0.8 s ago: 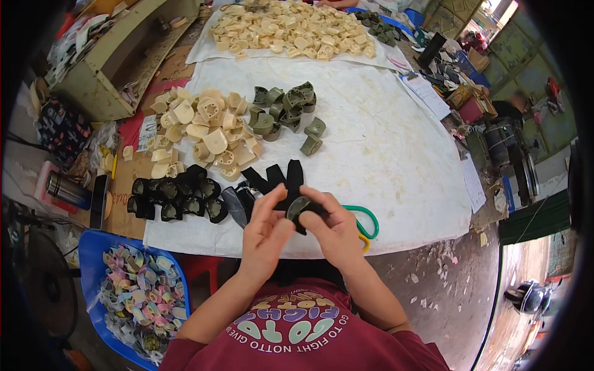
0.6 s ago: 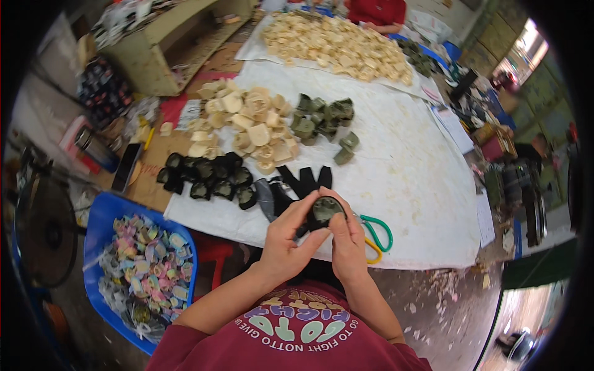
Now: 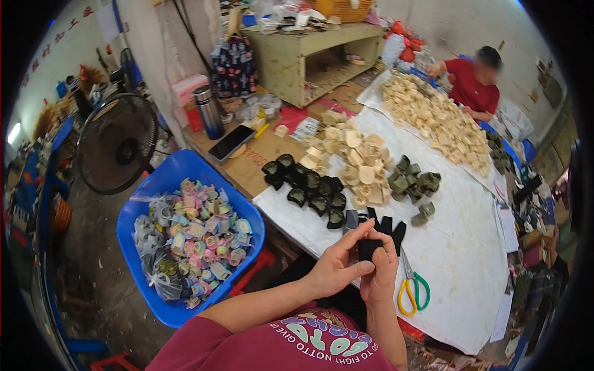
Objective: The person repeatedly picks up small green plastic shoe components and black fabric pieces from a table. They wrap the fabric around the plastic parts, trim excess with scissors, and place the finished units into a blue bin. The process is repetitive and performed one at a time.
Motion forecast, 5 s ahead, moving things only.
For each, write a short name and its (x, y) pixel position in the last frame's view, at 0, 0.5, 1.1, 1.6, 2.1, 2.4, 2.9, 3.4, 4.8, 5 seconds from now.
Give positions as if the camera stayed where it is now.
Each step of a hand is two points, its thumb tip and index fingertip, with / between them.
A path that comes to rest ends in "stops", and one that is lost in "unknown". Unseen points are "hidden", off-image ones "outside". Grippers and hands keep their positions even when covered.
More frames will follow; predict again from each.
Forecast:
green heel piece wrapped in black fabric: (369, 250) (308, 233) (237, 174) (268, 181) (297, 200) (283, 202) (262, 190) (263, 186) (260, 179) (265, 176)
left hand: (370, 266)/(370, 220) (317, 249)/(305, 209) (237, 190)/(239, 172) (279, 197)/(269, 175) (276, 197)/(297, 174) (276, 204)/(281, 174) (253, 182)/(259, 166) (257, 174)/(277, 170) (272, 186)/(259, 166) (281, 180)/(262, 157)
right hand: (382, 248)/(370, 236) (331, 216)/(312, 211) (240, 192)/(245, 164) (278, 177)/(274, 169) (289, 225)/(296, 180) (277, 223)/(275, 187) (274, 186)/(269, 178) (269, 200)/(270, 177) (306, 200)/(327, 174) (304, 207)/(330, 174)

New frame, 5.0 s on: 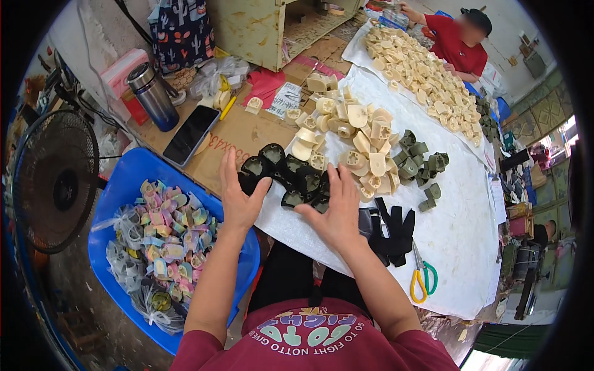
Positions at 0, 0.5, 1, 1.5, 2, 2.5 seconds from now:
bunch of black-wrapped heel pieces: (292, 176) (281, 166) (286, 175) stops
scissors with green and yellow handles: (421, 274) (421, 274) (421, 274) (425, 268) (419, 272) (352, 220)
left hand: (266, 179)/(234, 150) (253, 152)/(231, 130) (233, 168)/(207, 150) (339, 264)/(355, 247) (397, 264)/(411, 231) (366, 245)/(344, 190)
right hand: (301, 209)/(331, 165) (266, 192)/(284, 149) (391, 238)/(414, 222) (409, 257)/(422, 242) (423, 293)/(430, 274) (353, 255)/(364, 224)

